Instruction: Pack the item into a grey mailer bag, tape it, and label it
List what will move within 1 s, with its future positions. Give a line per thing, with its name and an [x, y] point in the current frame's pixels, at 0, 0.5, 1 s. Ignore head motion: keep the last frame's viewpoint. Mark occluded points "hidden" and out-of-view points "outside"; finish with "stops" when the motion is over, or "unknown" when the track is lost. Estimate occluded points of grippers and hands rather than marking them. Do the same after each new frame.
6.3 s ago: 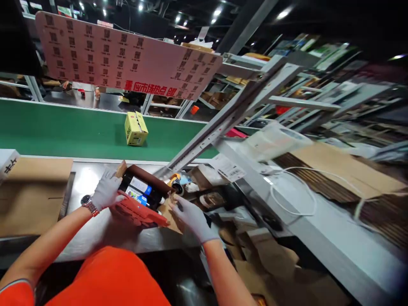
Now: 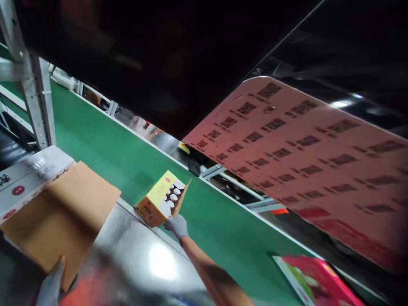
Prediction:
yellow tea carton: [162, 200] [144, 237] [113, 300]

